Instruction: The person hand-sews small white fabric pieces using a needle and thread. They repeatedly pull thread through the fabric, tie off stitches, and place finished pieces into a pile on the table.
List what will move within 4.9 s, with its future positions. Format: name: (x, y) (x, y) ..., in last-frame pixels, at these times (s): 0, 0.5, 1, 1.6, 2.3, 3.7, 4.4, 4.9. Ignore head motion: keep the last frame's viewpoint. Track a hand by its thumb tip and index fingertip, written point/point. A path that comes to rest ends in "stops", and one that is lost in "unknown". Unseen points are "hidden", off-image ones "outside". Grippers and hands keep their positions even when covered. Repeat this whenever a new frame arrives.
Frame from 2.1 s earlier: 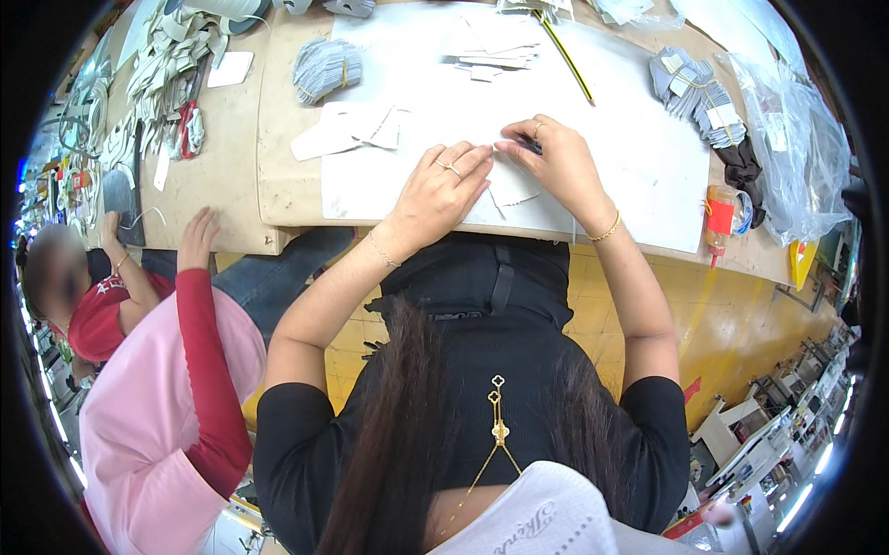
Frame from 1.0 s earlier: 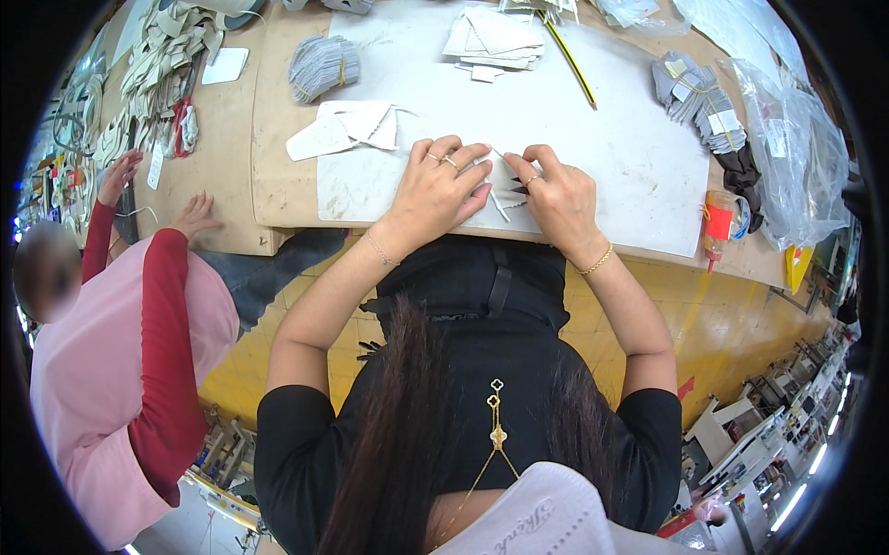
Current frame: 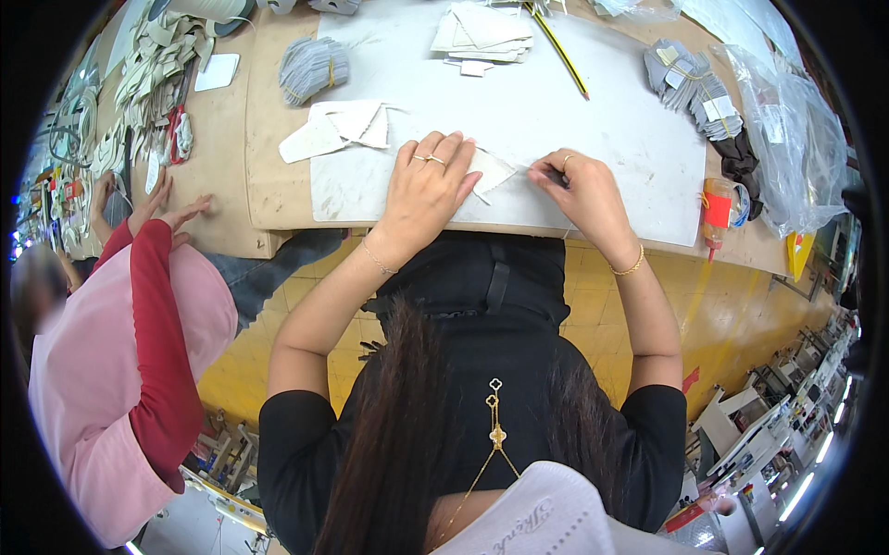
dark thread snips: (554, 176) (551, 181) (530, 153) (523, 193) (600, 175) (508, 131) stops
small white fabric piece: (486, 172) (488, 173) (488, 172) (487, 175) (464, 182) (426, 205) stops
long narrow white tape: hidden hidden hidden hidden hidden (578, 219) (563, 210) (407, 238)
left hand: (472, 175)/(471, 143) (471, 177)/(473, 146) (473, 177)/(474, 149) (473, 174)/(477, 147) (456, 170)/(455, 137) outside outside (483, 294)/(513, 247)
right hand: (530, 181)/(537, 166) (519, 183)/(528, 178) (497, 150)/(503, 159) (532, 185)/(512, 161) (579, 175)/(597, 160) (564, 270)/(585, 256) (542, 241)/(552, 247) (554, 240)/(591, 231)

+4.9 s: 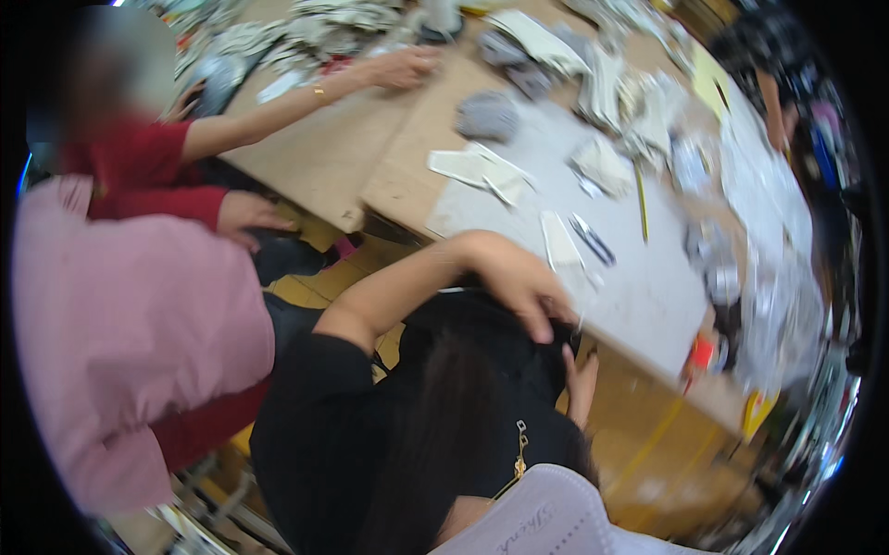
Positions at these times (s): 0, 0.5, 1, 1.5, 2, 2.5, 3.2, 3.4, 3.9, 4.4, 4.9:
long narrow white tape: (458, 290) (485, 299) (527, 347) (550, 295) (597, 360) (622, 356) (606, 289) (524, 344) (508, 289) (411, 211) (411, 211)
left hand: (539, 344)/(563, 323) (444, 301)/(448, 279) (438, 308)/(435, 305) (555, 305)/(549, 296) (533, 343)/(536, 328) (521, 339)/(517, 332) (457, 307)/(455, 314) (288, 379)/(308, 358) (396, 237)/(389, 231) (392, 118)/(339, 70) (537, 125)/(525, 99)
right hand: (563, 347)/(590, 354) (569, 346)/(565, 346) (635, 319)/(629, 322) (552, 334)/(593, 238) (658, 404)/(663, 389) (723, 404)/(709, 383) (831, 313)/(818, 307) (798, 306)/(787, 300) (660, 257)/(662, 227) (577, 212)/(561, 202) (653, 164)/(658, 153)

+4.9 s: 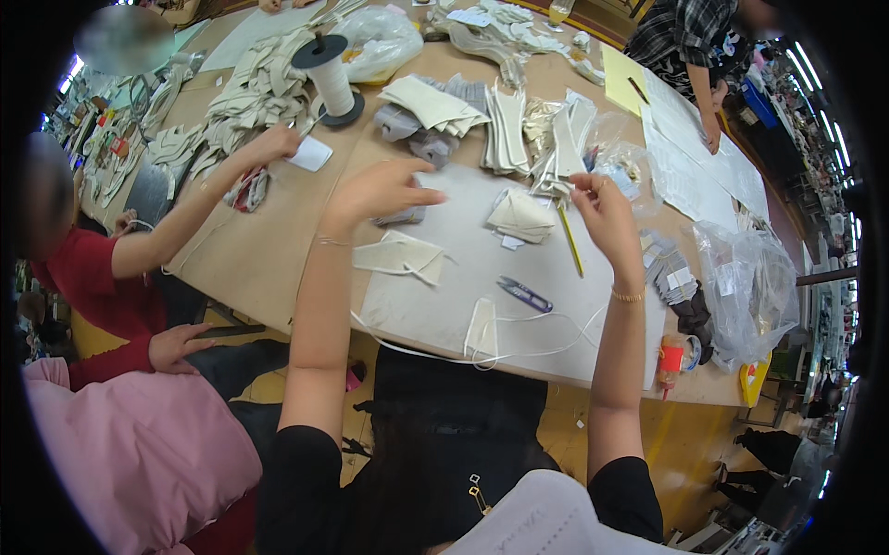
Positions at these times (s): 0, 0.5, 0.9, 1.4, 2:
stack of long white fabric pieces: (506, 132) (508, 125) (506, 123) (516, 127) (454, 116)
fanned stack of white fabric pieces: (563, 146) (562, 156) (560, 162) (568, 175) (584, 176)
left hand: (442, 197)/(429, 169) (520, 153)/(484, 153) (518, 160)/(483, 148) (515, 126)/(523, 136) (440, 165)/(468, 183)
right hand: (570, 198)/(574, 183) (559, 147)/(582, 139) (567, 162)/(577, 161) (552, 184)/(569, 179) (572, 183)/(580, 178)

